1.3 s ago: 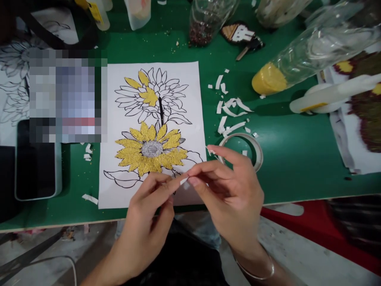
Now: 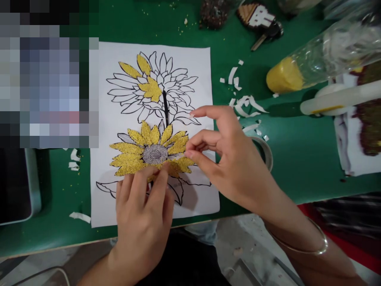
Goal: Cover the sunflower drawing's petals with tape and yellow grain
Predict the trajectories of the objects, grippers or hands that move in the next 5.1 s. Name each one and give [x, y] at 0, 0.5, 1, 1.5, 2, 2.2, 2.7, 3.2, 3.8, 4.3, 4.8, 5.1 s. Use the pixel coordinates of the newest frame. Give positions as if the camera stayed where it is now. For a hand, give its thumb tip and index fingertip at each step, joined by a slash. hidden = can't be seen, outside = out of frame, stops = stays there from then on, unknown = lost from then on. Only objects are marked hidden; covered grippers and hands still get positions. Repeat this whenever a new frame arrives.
thin white tape strip: [177, 156] [174, 157] [174, 156] [176, 155] [178, 155] [177, 155] [177, 154] [179, 153] [184, 153] [187, 151] hidden hidden
small tapered white tape piece: [192, 114] [188, 120] [185, 123] [189, 124] [189, 126] [186, 126] [187, 129] [187, 131] [205, 133] [202, 150] [198, 154] [190, 159]
left hand: [159, 183]/[169, 165] [161, 182]/[170, 166] [169, 178]/[174, 160] [165, 176]/[173, 160] [166, 173]/[173, 159] [167, 173]/[172, 161] [168, 175]/[173, 159] [169, 173]/[177, 156] [170, 173]/[178, 155] [172, 171]/[181, 153] stops
right hand: [189, 153]/[185, 117] [185, 154]/[180, 122] [183, 154]/[177, 129] [188, 152]/[180, 131] [194, 151]/[184, 132] [192, 149]/[182, 131] [191, 150]/[180, 130] [190, 151]/[181, 134] [201, 153]/[199, 139] [203, 154]/[197, 152] [203, 158]/[193, 152] [198, 160]/[182, 156]

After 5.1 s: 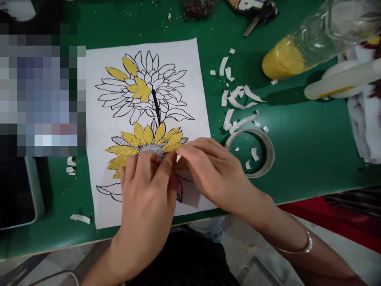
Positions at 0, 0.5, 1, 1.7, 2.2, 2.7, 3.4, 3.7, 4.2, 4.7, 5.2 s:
thin white tape strip: hidden hidden hidden hidden hidden [179, 153] [171, 154] [170, 155] hidden hidden hidden
small tapered white tape piece: [179, 158] [192, 153] [194, 149] [195, 145] [200, 140] [202, 136] [185, 148] [178, 152] [180, 151] [194, 150] [177, 154]
left hand: [165, 171]/[174, 154] [166, 171]/[174, 154] [168, 169]/[175, 153] [170, 159]/[176, 151] [176, 155]/[182, 146] [166, 158]/[179, 143] [167, 177]/[173, 163] [166, 175]/[168, 157] stops
right hand: [187, 159]/[170, 156] [194, 153]/[187, 155] [196, 151]/[189, 150] [200, 150]/[191, 147] [207, 150]/[198, 142] [209, 150]/[203, 139] [192, 155]/[179, 148] [186, 156]/[168, 151] [190, 155]/[172, 150] [193, 154]/[179, 154] [182, 160]/[168, 153]

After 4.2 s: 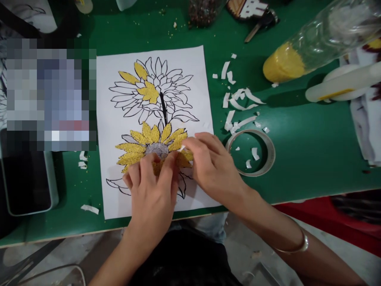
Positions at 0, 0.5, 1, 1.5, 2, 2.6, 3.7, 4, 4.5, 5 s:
small tapered white tape piece: [183, 148] [196, 147] [181, 151] [175, 153] [183, 150] [175, 155] [206, 137] [181, 158] [191, 123] [174, 121]
left hand: [168, 171]/[172, 154] [170, 170]/[173, 154] [168, 171]/[172, 154] [166, 172]/[172, 154] [166, 172]/[173, 154] [167, 171]/[173, 154] [163, 173]/[171, 163] [164, 174]/[171, 164] [168, 176]/[173, 171] [169, 178]/[174, 171]
right hand: [193, 152]/[175, 146] [195, 151]/[182, 150] [185, 156]/[172, 150] [182, 156]/[168, 152] [186, 160]/[171, 147] [181, 160]/[167, 154] [200, 146]/[186, 142] [188, 158]/[174, 158] [184, 152]/[185, 128] [180, 154]/[170, 127]

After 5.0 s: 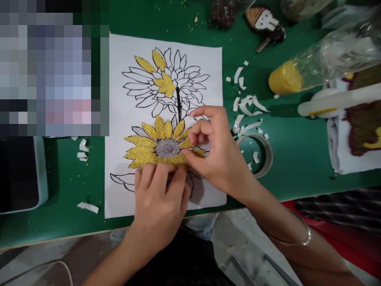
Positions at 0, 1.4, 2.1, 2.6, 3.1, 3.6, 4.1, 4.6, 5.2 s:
small tapered white tape piece: [192, 116] [177, 118] [176, 120] [175, 122] [193, 118] [191, 121] [189, 128] [222, 113] [260, 143]
left hand: [181, 175]/[184, 168] [174, 171]/[178, 165] stops
right hand: [191, 151]/[188, 121] [187, 149]/[173, 125] [191, 151]/[172, 128] [187, 150]/[171, 129] [196, 146]/[188, 126] [197, 146]/[189, 129] [198, 150]/[183, 131] [213, 142]/[211, 128] [266, 146]/[268, 139]

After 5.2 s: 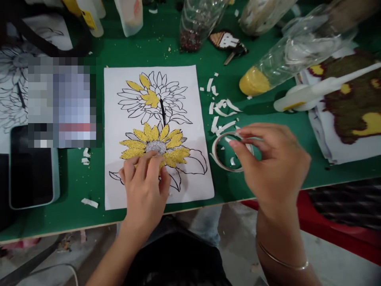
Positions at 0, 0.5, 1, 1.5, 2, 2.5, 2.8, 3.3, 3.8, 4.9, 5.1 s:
small tapered white tape piece: [229, 140] [242, 136] [200, 169] [189, 182] [189, 179] [184, 170] [185, 168] [181, 173] [167, 165] [196, 150] [189, 146]
left hand: [160, 168]/[165, 162] [158, 167]/[165, 162] [187, 179]/[189, 170] [183, 187]/[186, 199] [183, 183]/[184, 195] [175, 176]/[179, 186] [174, 176]/[177, 185] [172, 179]/[174, 188] [163, 175]/[170, 183] [179, 195]/[191, 175] [178, 191]/[195, 182]
right hand: [234, 142]/[235, 136] [239, 149]/[238, 136] [212, 181]/[204, 166] [209, 159]/[194, 145] [198, 147]/[180, 148] [209, 148]/[200, 150] [192, 167]/[193, 167] [190, 168]/[192, 174] [185, 164]/[182, 164] [200, 150]/[197, 155] [197, 145]/[190, 150]

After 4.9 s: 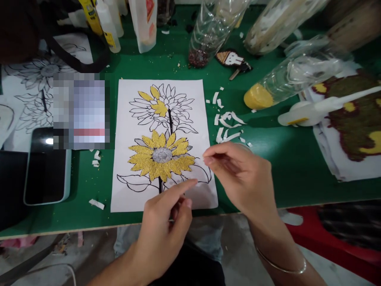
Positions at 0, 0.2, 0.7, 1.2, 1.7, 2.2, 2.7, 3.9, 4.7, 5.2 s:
small tapered white tape piece: [203, 158] [195, 154] [195, 148] [196, 145] [192, 155] [191, 153] [190, 150] [190, 151] [192, 151] hidden
left hand: [184, 200]/[197, 182] [184, 197]/[201, 189] [180, 191]/[195, 182] [176, 172]/[183, 163] [183, 161]/[187, 160] [181, 158]/[187, 154] [178, 160]/[185, 153] [181, 162]/[188, 158] [184, 164]/[189, 154] [183, 161]/[187, 161]
right hand: [207, 158]/[204, 163] [203, 153]/[197, 158] [203, 146]/[200, 153] [203, 145]/[191, 148] [201, 151]/[192, 151] [196, 148]/[194, 155] [197, 146]/[192, 151] [198, 148]/[194, 148] [200, 150]/[196, 157] [200, 150]/[194, 157]

